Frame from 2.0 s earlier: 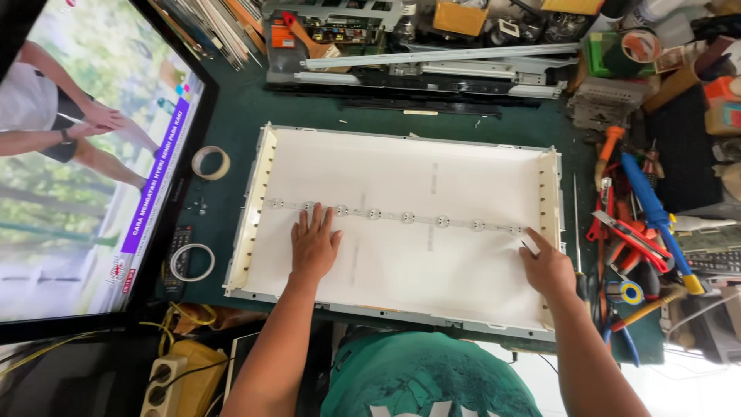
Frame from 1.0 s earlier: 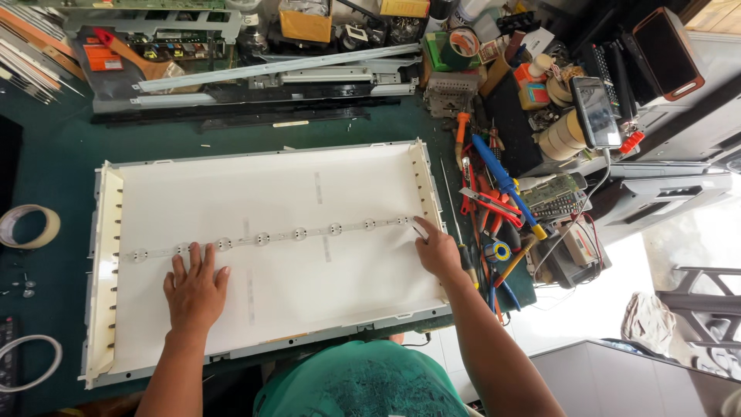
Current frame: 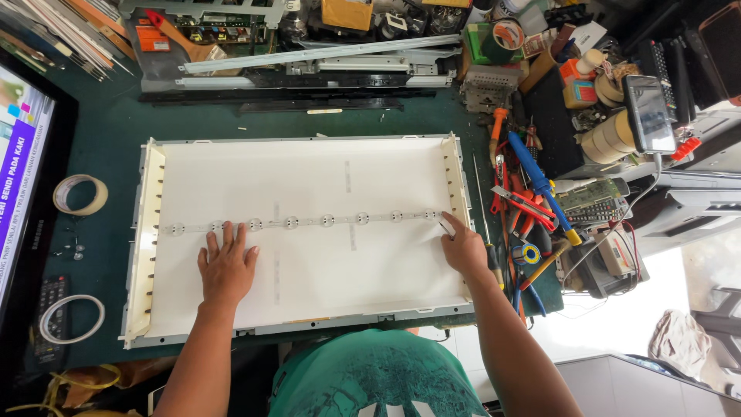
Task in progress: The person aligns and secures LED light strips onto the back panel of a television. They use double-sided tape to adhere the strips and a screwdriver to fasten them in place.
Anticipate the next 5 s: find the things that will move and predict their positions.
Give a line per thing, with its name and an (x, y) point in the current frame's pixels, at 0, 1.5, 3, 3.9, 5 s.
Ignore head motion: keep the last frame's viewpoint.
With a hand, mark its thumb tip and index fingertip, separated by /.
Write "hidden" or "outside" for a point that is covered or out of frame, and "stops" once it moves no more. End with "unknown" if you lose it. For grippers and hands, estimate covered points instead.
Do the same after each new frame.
long LED backlight strip: (309, 221) (321, 219) (334, 212) (298, 222) (298, 222)
thin white double-sided tape roll: (72, 319) (72, 319) (72, 319) (72, 319) (354, 282)
thin metal screwdriver shaft: (447, 231) hidden (432, 257) (410, 271) (410, 271)
left hand: (254, 246)/(241, 226) (226, 231)/(226, 227) (230, 227)/(239, 226) (201, 265)/(193, 256) (351, 293)/(353, 289)
right hand: (444, 239)/(441, 214) (455, 225)/(453, 221) (419, 272)/(419, 264) (458, 257)/(466, 247) (360, 304)/(361, 294)

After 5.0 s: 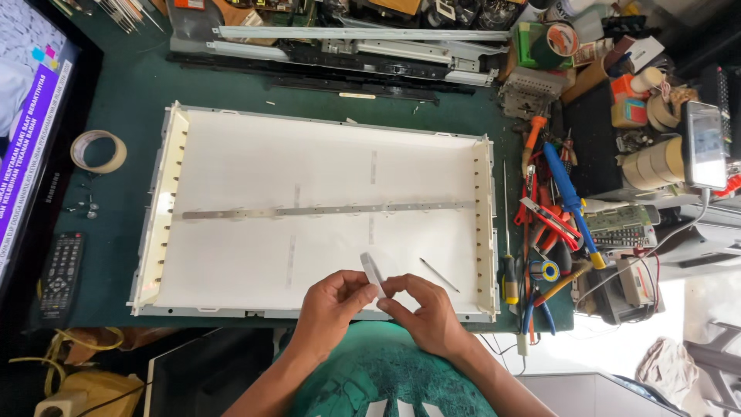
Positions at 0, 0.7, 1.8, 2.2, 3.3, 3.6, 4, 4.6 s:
long LED backlight strip: (330, 210) (330, 210) (339, 208) (325, 198) (352, 215) (355, 217) (356, 217) (350, 217)
thin white double-sided tape roll: (372, 275) (378, 285) (414, 292) (375, 251) (301, 210) (302, 210) (299, 211) (296, 212)
left hand: (375, 289)/(376, 285) (360, 290)/(352, 271) (179, 199)/(175, 205) (147, 180)/(158, 156) (170, 225)/(185, 179) (169, 225)/(184, 178) (170, 227)/(184, 180) (175, 227)/(185, 180)
right hand: (382, 302)/(383, 290) (387, 303)/(383, 288) (406, 288)/(405, 298) (363, 247)/(362, 258) (210, 213)/(218, 223) (206, 212)/(220, 224) stops

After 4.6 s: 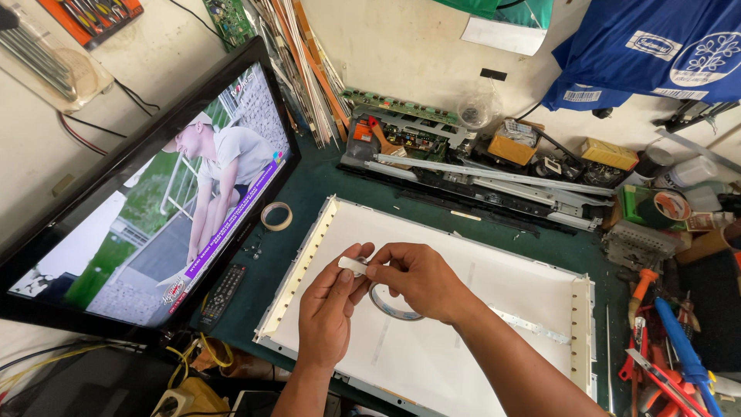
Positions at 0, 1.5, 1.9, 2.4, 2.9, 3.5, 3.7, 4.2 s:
long LED backlight strip: (463, 301) (436, 297) (454, 334) (436, 341) (421, 329) (408, 323) stops
thin white double-sided tape roll: (397, 299) (434, 314) (465, 352) (445, 357) (429, 343) (460, 349) (477, 352) (528, 360)
left hand: (346, 275)/(359, 248) (305, 241)/(321, 230) (300, 262)/(312, 252) (305, 278)/(315, 269) (299, 279)/(308, 271) (281, 282)/(289, 276) (277, 281)/(285, 275) (272, 279)/(280, 274)
right hand: (368, 267)/(373, 281) (432, 301)/(428, 293) (459, 339)/(456, 328) (438, 347)/(437, 341) (422, 332)/(421, 329) (453, 342)/(451, 341) (470, 347)/(468, 346) (517, 358)/(518, 365)

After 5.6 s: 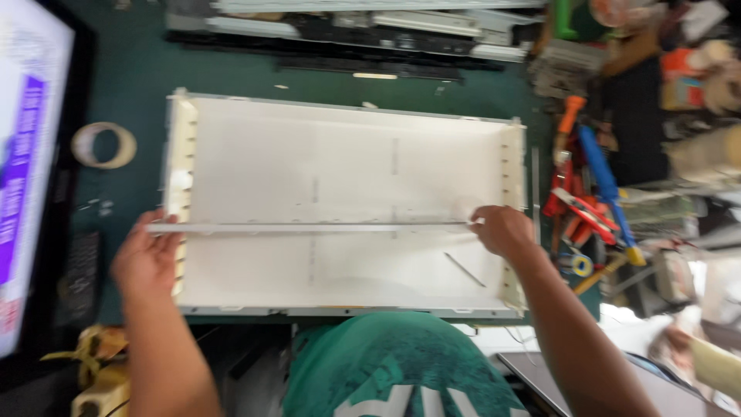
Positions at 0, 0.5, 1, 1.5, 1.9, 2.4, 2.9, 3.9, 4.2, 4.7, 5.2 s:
left hand: (143, 226)/(151, 217) (140, 227)/(150, 218) (131, 229)/(144, 218) (131, 229)/(143, 219) (130, 229)/(143, 219) (134, 227)/(144, 218) (138, 229)/(150, 219) (143, 226)/(147, 227) (144, 231)/(148, 231) (140, 230)/(142, 231) (308, 240)/(309, 225)

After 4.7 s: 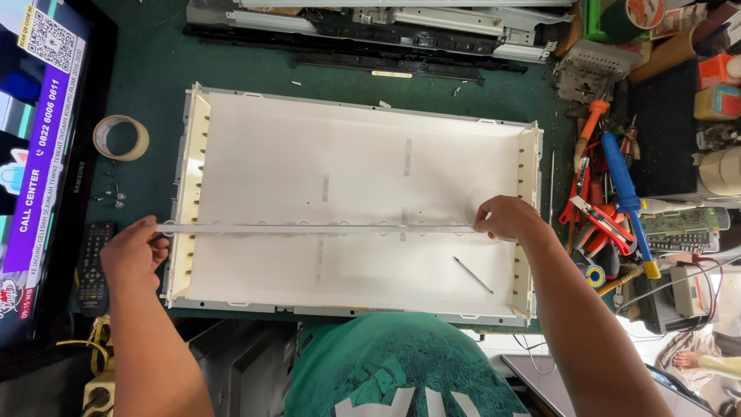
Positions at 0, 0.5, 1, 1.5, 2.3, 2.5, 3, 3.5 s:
left hand: (153, 219)/(155, 219) (317, 235)/(319, 220) (323, 233)/(325, 221) stops

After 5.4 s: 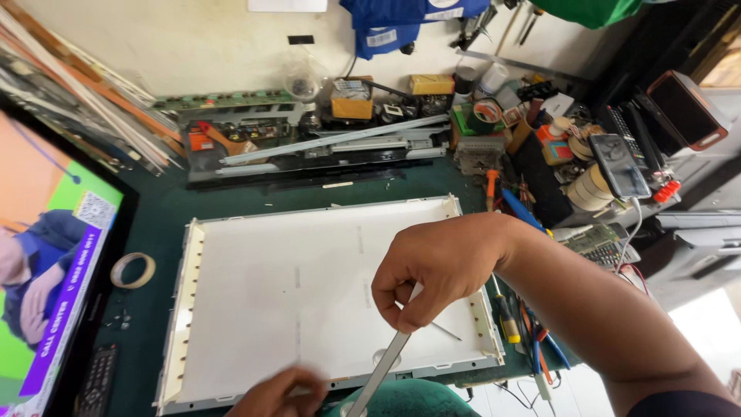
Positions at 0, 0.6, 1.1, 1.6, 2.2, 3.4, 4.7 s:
long LED backlight strip: (379, 373) (363, 392) (369, 356) (354, 373) (333, 398) (339, 382) (376, 409)
thin white double-sided tape roll: (415, 295) (422, 295) (405, 310) (386, 295) (361, 276) (355, 276) (521, 256)
red utility knife: (540, 261) (540, 261) (540, 261) (515, 252) (491, 289) (464, 304) hidden
left hand: (326, 408)/(329, 384) (394, 335)/(391, 334) (379, 328)/(384, 307) unknown
right hand: (410, 320)/(407, 330) (405, 321)/(407, 293) (392, 243)/(373, 269) (517, 257)/(512, 240) (474, 288)/(474, 262) (487, 315)/(439, 294) (529, 244)/(522, 238)

